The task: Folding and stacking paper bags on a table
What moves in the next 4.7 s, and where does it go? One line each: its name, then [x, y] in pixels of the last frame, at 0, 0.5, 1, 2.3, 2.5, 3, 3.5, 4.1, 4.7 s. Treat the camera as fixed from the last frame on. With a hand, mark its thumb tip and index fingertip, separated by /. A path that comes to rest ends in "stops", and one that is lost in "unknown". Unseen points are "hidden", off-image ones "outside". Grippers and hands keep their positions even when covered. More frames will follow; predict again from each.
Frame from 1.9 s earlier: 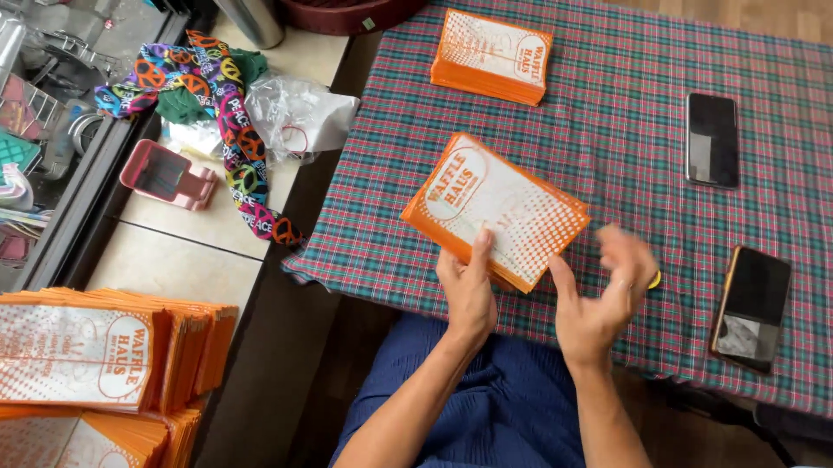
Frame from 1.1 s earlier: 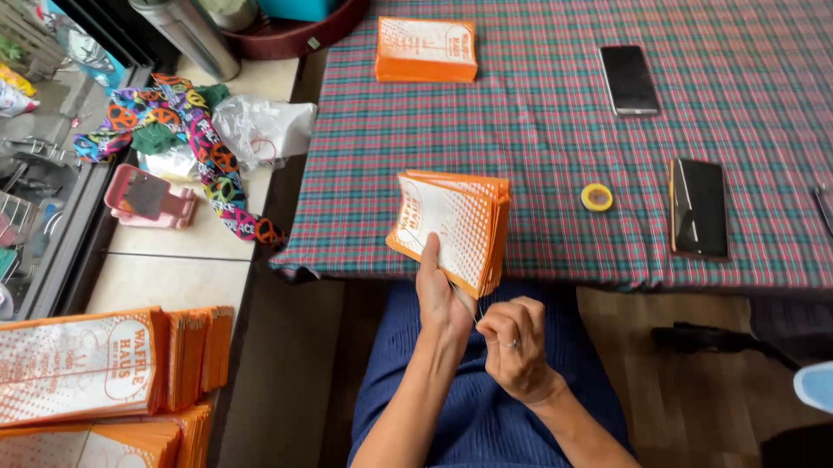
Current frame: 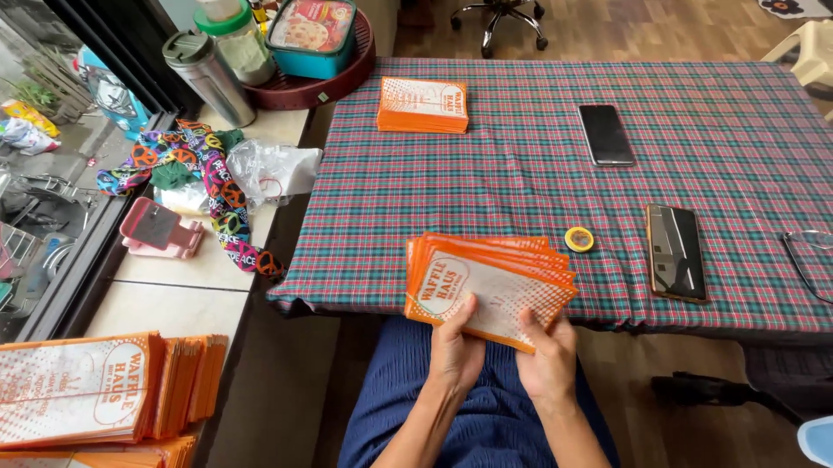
stack of orange and white paper bags: [489, 290] [581, 246] [539, 234] [500, 245] [495, 243] [492, 196] [486, 203] [386, 246] [388, 242]
green rubber band: [412, 278] [386, 247] [393, 229] [393, 229] [393, 229] [393, 229] [393, 229] hidden hidden
left hand: [474, 297]/[461, 269] [405, 252]/[409, 253] [437, 280]/[395, 190] [443, 241]/[427, 224] [438, 234]/[429, 225] [438, 184]/[431, 181] [450, 211]/[426, 181] [356, 254]/[323, 242] [351, 254]/[331, 244]
right hand: [528, 312]/[534, 286] [613, 271]/[630, 251] [581, 249]/[590, 220] [524, 251]/[537, 218] [519, 240]/[536, 208] [515, 193]/[539, 165] [509, 199]/[528, 170] [424, 227]/[441, 215] [456, 225]/[467, 210]

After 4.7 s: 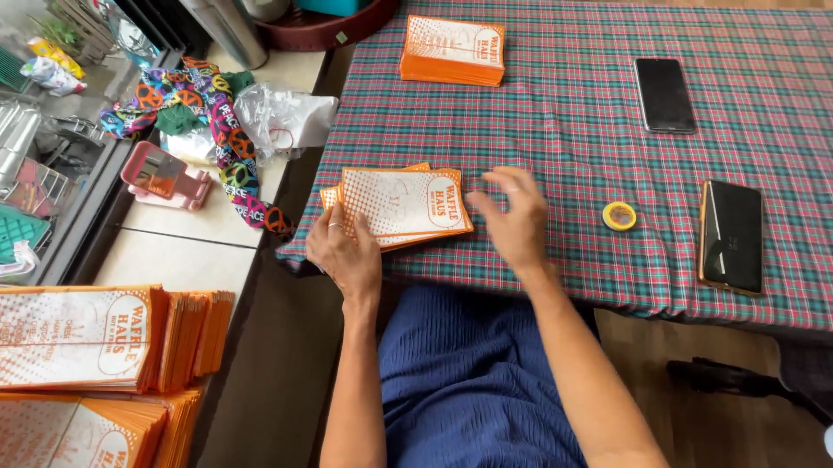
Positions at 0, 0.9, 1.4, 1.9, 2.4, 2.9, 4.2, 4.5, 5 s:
yellow tape roll: [620, 216] [685, 185] [670, 179] stops
orange and white paper bag: hidden [514, 211] [551, 251] [572, 263] hidden hidden [546, 281] stops
orange and white paper bag: hidden hidden hidden hidden [552, 260] [542, 268] [538, 273] [409, 250] [557, 232]
orange and white paper bag: hidden hidden hidden hidden hidden hidden hidden [588, 265] [556, 265]
left hand: [359, 216]/[338, 204] [432, 207]/[427, 200] [485, 238]/[480, 225] [494, 253]/[501, 258] [486, 248]/[460, 210] [480, 246]/[486, 243] [468, 245]/[475, 246] [347, 225]/[358, 228] [483, 211]/[494, 211]
right hand: [474, 190]/[488, 174] [657, 173]/[658, 176] [604, 251]/[625, 228] [665, 277]/[681, 239] [615, 259]/[626, 251] [607, 258]/[622, 245] [604, 252]/[616, 237] [650, 251]/[648, 243] [649, 250]/[644, 237]

